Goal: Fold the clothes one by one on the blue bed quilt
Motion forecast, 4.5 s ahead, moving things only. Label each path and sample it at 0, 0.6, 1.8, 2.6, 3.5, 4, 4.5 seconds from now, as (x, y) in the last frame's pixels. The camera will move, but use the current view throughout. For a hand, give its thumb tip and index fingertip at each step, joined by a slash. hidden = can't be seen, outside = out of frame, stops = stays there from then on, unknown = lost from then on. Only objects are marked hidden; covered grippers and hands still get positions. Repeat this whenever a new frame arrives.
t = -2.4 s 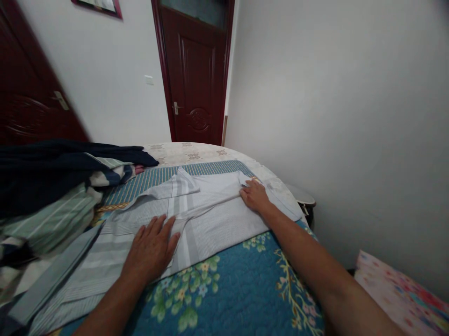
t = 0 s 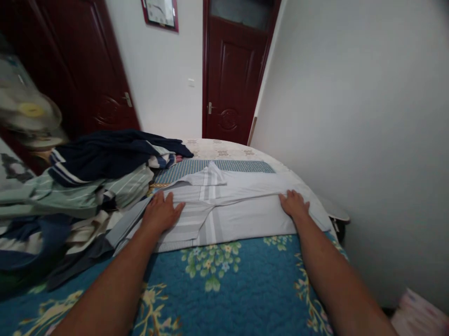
left hand: (183, 203)/(170, 193) (185, 201)/(177, 189) (214, 205)/(212, 205) (211, 195)/(208, 197) (200, 202)/(190, 193) (192, 189)/(190, 184) (188, 170)/(187, 171)
right hand: (282, 194)/(289, 192) (291, 193)/(295, 189) (280, 201)/(283, 196) (242, 212)/(237, 203) (260, 199)/(262, 191) (290, 187)/(291, 186) (281, 178)/(279, 172)

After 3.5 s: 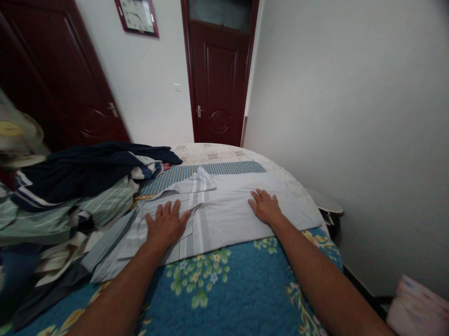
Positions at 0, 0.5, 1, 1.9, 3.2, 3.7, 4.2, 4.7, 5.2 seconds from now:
light grey striped polo shirt: (222, 209) (224, 210) (224, 213) (225, 216) (220, 208) (224, 219) stops
left hand: (188, 211)/(178, 202) (179, 198)/(177, 193) (175, 179)/(174, 179) unknown
right hand: (251, 201)/(253, 192) (281, 186)/(283, 184) (272, 176)/(270, 170) (271, 175)/(271, 173) (289, 184)/(287, 184) (293, 199)/(291, 196) stops

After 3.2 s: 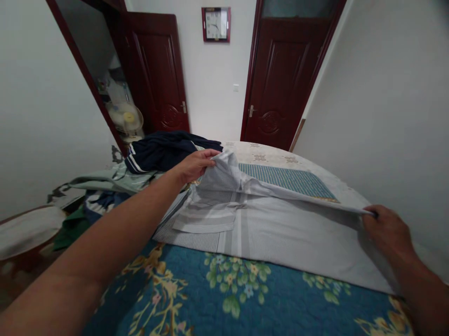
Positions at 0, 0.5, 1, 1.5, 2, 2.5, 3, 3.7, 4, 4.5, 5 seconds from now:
light grey striped polo shirt: (263, 213) (265, 226) (265, 225) (263, 225) (264, 225) (264, 225) (265, 224) (262, 220) stops
left hand: (217, 166)/(222, 157) (205, 218)/(211, 214) (191, 199)/(192, 202) (203, 218)/(206, 204) (193, 202)/(191, 188) (195, 203)/(192, 197) (193, 213)/(195, 200) (220, 230)/(217, 231) (220, 210)/(219, 210) (209, 189)/(208, 191) (214, 189)/(216, 185)
right hand: (366, 213)/(362, 211) (370, 236)/(365, 229) (373, 233)/(370, 228) (369, 234)/(369, 229) (369, 234)/(368, 230) (369, 236)/(368, 229) (383, 238)/(375, 230) (392, 242)/(380, 233) (359, 224)/(349, 217) (303, 209)/(302, 203) (302, 210)/(300, 202)

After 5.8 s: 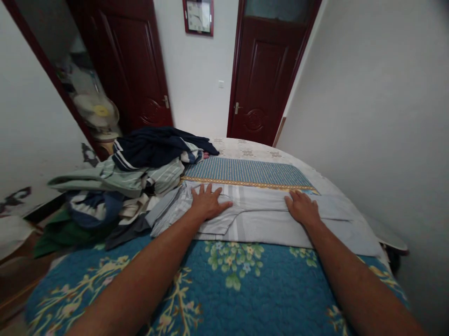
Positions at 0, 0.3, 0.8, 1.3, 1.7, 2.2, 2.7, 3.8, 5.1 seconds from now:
left hand: (230, 202)/(221, 189) (216, 195)/(210, 185) (220, 200)/(219, 190) (202, 202)/(198, 198) (194, 203)/(193, 203) (188, 216)/(196, 209) (194, 229)/(208, 219) (199, 192)/(200, 188) (194, 208)/(200, 205)
right hand: (288, 197)/(291, 191) (288, 198)/(291, 192) (262, 204)/(261, 193) (253, 211)/(251, 200) (245, 220)/(237, 207) (237, 220)/(231, 219) (243, 213)/(241, 216) (249, 200)/(248, 196) (246, 205)/(243, 201)

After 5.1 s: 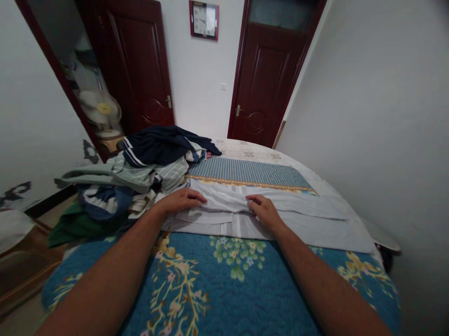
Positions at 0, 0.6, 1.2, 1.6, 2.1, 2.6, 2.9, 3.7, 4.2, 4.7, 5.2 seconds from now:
left hand: (200, 205)/(205, 202) (203, 203)/(207, 199) (228, 199)/(231, 192) (235, 208)/(237, 196) (234, 208)/(236, 195) (234, 208)/(238, 199) (235, 208)/(239, 200) (236, 209)/(240, 199) (235, 208)/(238, 197) (233, 208)/(226, 191) (238, 211)/(228, 194)
right hand: (249, 203)/(245, 199) (251, 208)/(247, 205) (256, 209)/(256, 208) (294, 206)/(294, 201) (332, 209)/(332, 208) (298, 199)/(297, 194) (309, 196)/(306, 192) (311, 210)/(306, 209) (303, 200)/(299, 196) (310, 197)/(317, 194) (323, 195)/(326, 190)

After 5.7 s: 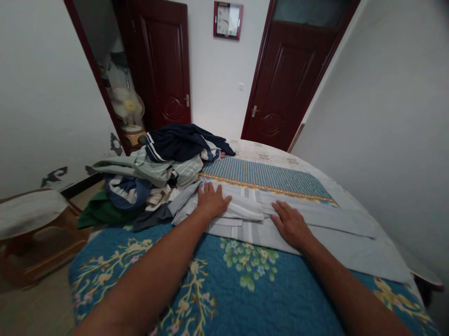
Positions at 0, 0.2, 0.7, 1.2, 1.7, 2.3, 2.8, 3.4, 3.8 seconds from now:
left hand: (232, 197)/(221, 186) (226, 192)/(215, 182) (239, 200)/(232, 189) stops
right hand: (273, 217)/(272, 205) (276, 217)/(274, 206) (281, 210)/(283, 202) (299, 205)/(301, 196) (304, 204)/(305, 198) (321, 205)/(322, 200) (336, 224)/(340, 217) (374, 237)/(380, 236) (379, 239)/(380, 235)

